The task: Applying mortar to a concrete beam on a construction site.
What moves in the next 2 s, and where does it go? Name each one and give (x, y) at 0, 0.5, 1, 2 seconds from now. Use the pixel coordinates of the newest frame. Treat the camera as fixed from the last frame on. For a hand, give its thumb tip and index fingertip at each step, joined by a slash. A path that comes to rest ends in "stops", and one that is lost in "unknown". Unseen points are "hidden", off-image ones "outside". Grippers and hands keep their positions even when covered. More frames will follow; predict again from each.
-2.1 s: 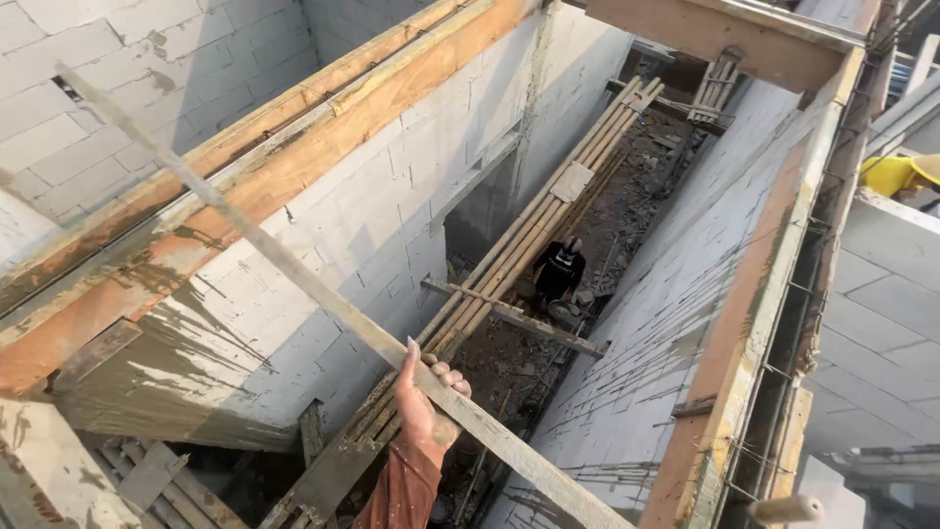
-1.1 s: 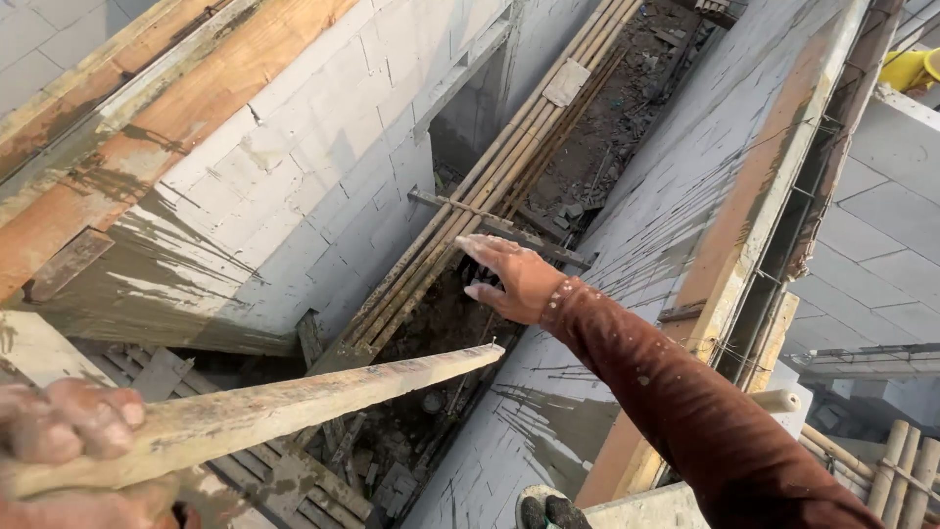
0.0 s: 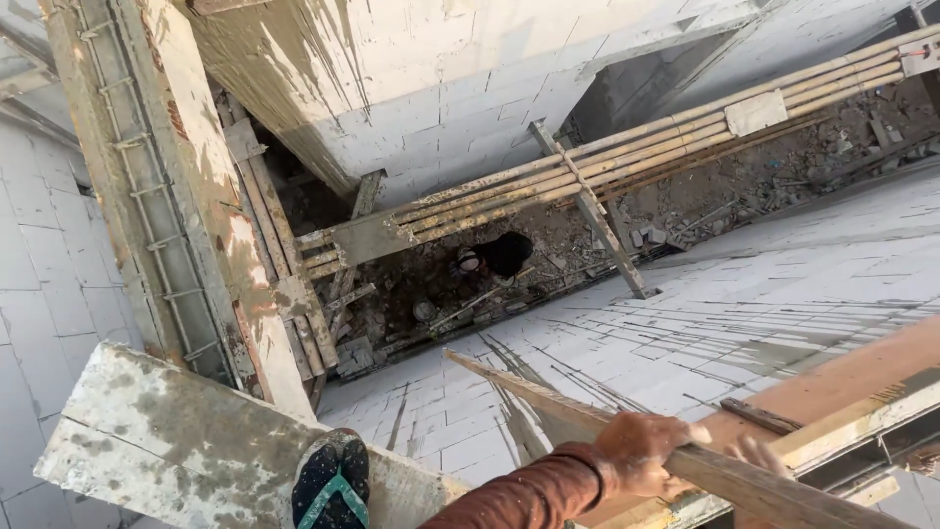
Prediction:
long wooden plank: (668, 453) (626, 424) (575, 430) (563, 392)
left hand: (700, 480)/(702, 437) outside/(754, 464) (597, 469)/(609, 457) (509, 416)/(497, 386)
right hand: (800, 487)/(764, 449) (637, 494)/(645, 505) (684, 496)/(644, 491) (576, 406)/(563, 411)

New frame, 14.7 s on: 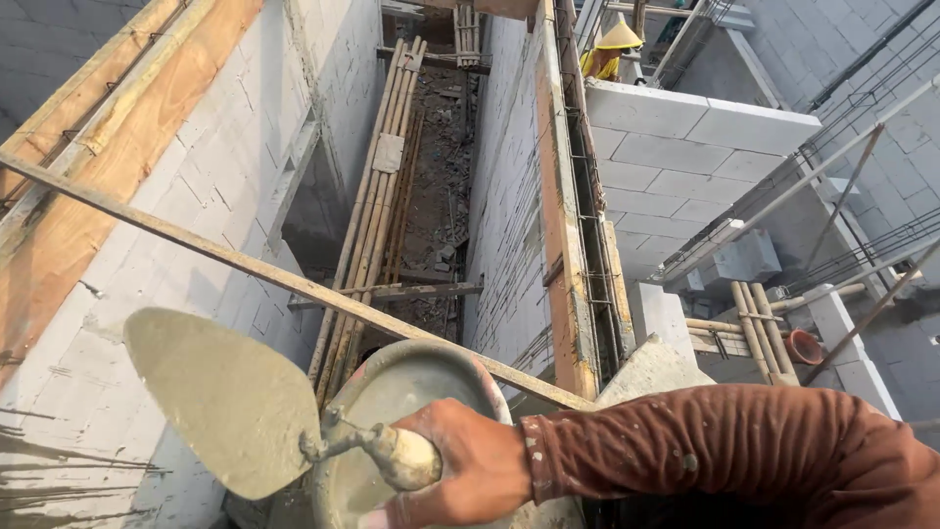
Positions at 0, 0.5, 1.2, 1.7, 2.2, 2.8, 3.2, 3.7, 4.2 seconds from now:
mortar trowel: (272, 419) (474, 159) (605, 129) (623, 133) (637, 132) (635, 136) (640, 136) (644, 137) (639, 129)
mortar bucket: hidden hidden (558, 259) (586, 239) (600, 229) (599, 233) (601, 232) (598, 233) (610, 230)
right hand: (396, 521)/(394, 498) (514, 250)/(521, 254) (625, 167)/(614, 177) (645, 167)/(630, 182) (656, 160)/(641, 173) (651, 164)/(643, 182) (653, 164)/(646, 182) (652, 165)/(652, 180) (650, 161)/(650, 172)

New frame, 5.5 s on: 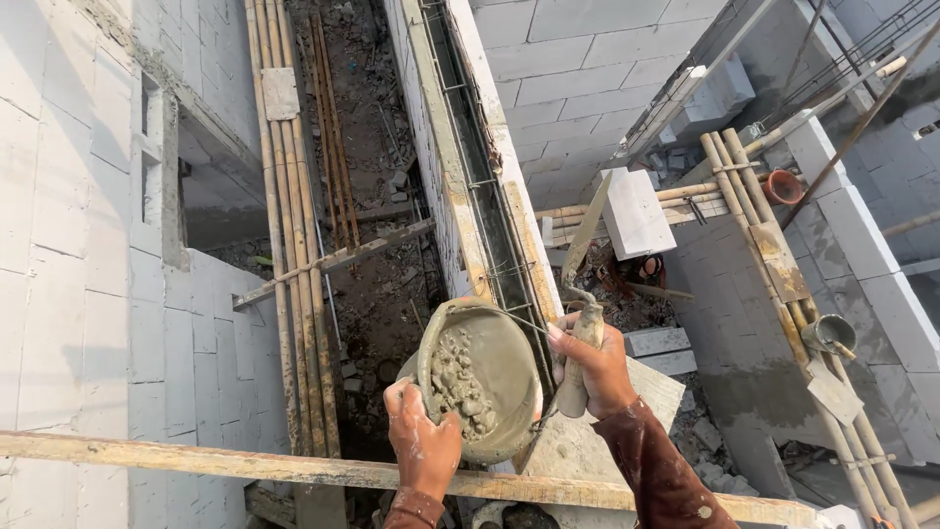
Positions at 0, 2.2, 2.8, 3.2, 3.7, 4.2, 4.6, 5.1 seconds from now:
mortar trowel: (576, 272) outside outside outside outside outside outside outside
mortar bucket: (477, 379) outside outside outside outside outside outside outside
left hand: (447, 409)/(422, 388) outside outside outside outside outside outside outside
right hand: (552, 336)/(554, 336) outside outside outside outside outside outside outside

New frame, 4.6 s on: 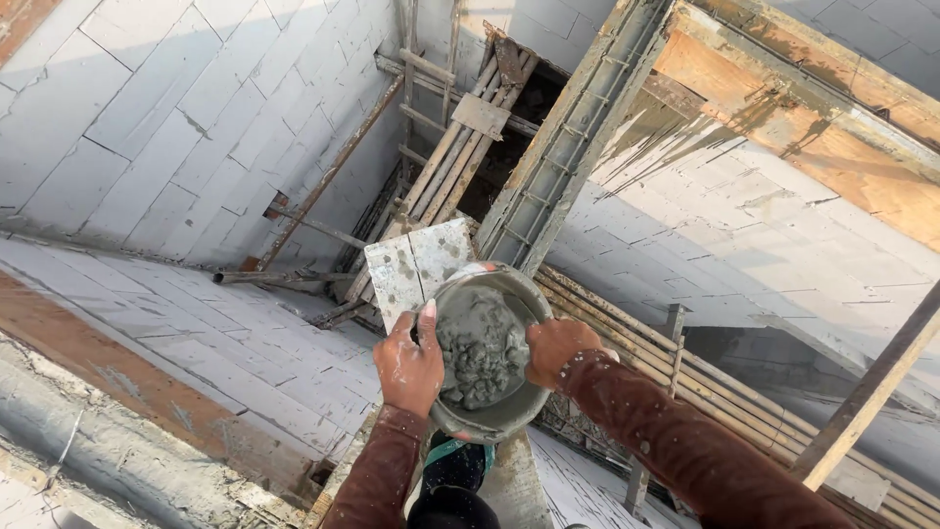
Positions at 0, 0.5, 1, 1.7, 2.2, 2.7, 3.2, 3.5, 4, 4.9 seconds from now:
mortar trowel: (514, 353) (528, 385) (506, 402) (491, 397) (506, 383) (681, 71) (539, 301) (505, 324) (495, 365) (475, 387)
mortar bucket: (482, 350) (480, 367) (471, 371) (451, 370) (430, 366) (427, 367) (425, 369) (464, 359) (472, 356) (436, 367)
left hand: (432, 310)/(424, 325) (430, 305)/(417, 316) (418, 311)/(408, 328) (381, 303)/(371, 317) (334, 321)/(332, 335) unknown
right hand: (541, 367)/(551, 350) (544, 406)/(548, 368) (526, 420)/(521, 387) (529, 444)/(530, 406) (562, 425)/(554, 401) (701, 81)/(670, 91) (602, 348)/(587, 307) (556, 389)/(538, 337) (527, 409)/(514, 371) (518, 434)/(522, 399)

